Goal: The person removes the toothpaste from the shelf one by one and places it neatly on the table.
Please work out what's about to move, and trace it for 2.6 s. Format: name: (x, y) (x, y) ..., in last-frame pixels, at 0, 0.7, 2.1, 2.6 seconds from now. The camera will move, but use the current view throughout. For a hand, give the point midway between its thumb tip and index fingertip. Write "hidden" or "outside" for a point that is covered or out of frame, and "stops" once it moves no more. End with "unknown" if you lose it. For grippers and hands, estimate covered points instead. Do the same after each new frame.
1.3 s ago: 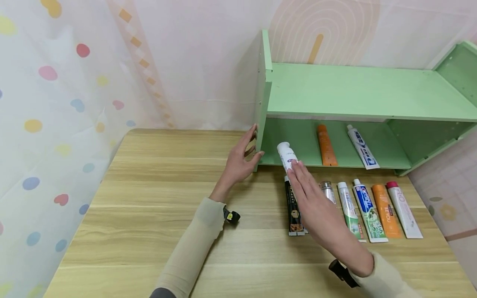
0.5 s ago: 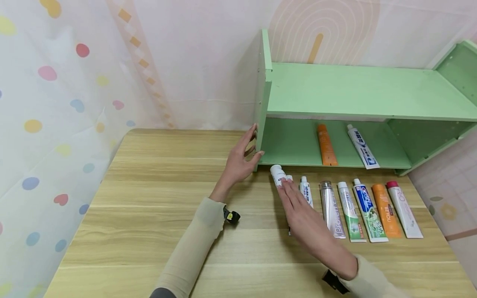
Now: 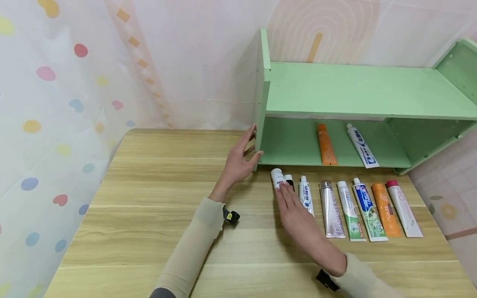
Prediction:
right hand: (275, 199) (267, 218) (275, 184) (288, 168)

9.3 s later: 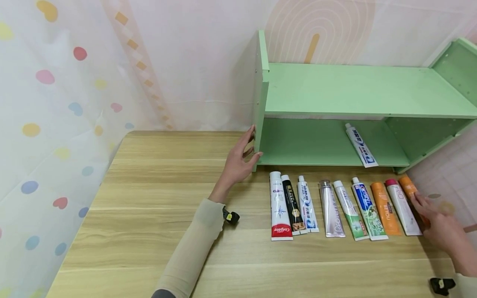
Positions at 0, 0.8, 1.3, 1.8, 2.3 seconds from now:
right hand: (407, 209) (405, 203) (392, 186) (385, 172) (374, 157)

